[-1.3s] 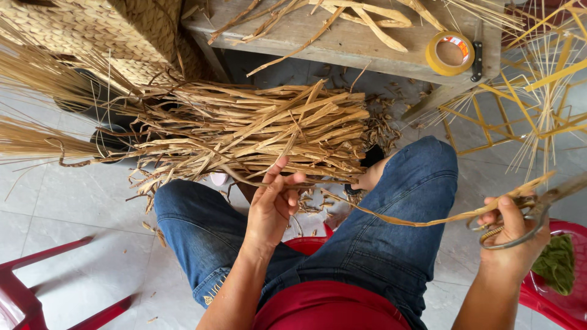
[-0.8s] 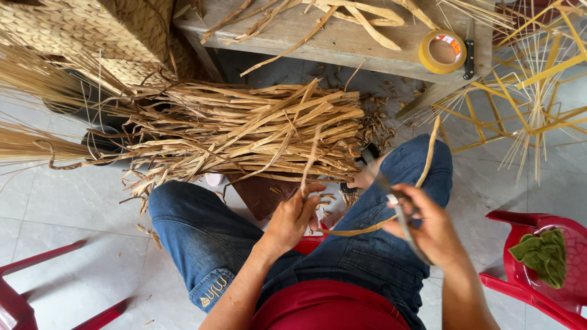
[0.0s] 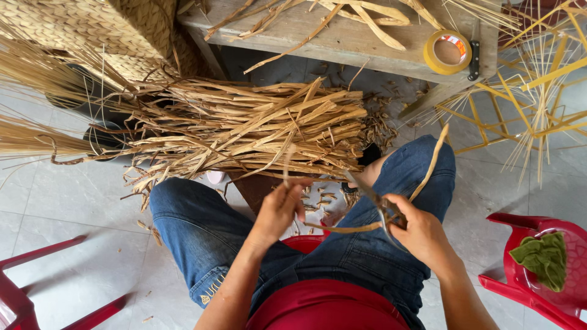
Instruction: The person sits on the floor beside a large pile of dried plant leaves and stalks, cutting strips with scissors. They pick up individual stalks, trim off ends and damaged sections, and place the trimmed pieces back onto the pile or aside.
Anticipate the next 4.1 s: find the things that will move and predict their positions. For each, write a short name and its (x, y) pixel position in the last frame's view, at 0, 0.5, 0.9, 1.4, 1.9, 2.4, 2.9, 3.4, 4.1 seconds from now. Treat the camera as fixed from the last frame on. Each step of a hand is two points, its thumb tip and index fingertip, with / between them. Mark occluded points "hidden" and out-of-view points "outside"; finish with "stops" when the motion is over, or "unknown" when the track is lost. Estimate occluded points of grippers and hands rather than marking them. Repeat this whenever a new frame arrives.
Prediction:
metal scissors: (381, 205) (363, 150) (359, 104) (354, 48) (362, 116) (378, 150) (345, 197) (343, 200) (352, 194)
dried plant stalk: (360, 228) (408, 135) (358, 77) (305, 16) stops
dried plant stalk: hidden (278, 148) (278, 148) (286, 144) (309, 150) (343, 195) (331, 232) (332, 234) (336, 238)
left hand: (297, 188)/(309, 182) (214, 177)/(225, 157) (274, 172)/(270, 159) (284, 157)/(280, 153) (291, 160)/(303, 168) (329, 219)/(331, 211) (326, 188)/(330, 181) (316, 181)/(318, 183) (332, 184)/(333, 186)
right hand: (385, 224)/(386, 199) (378, 169)/(376, 142) unknown

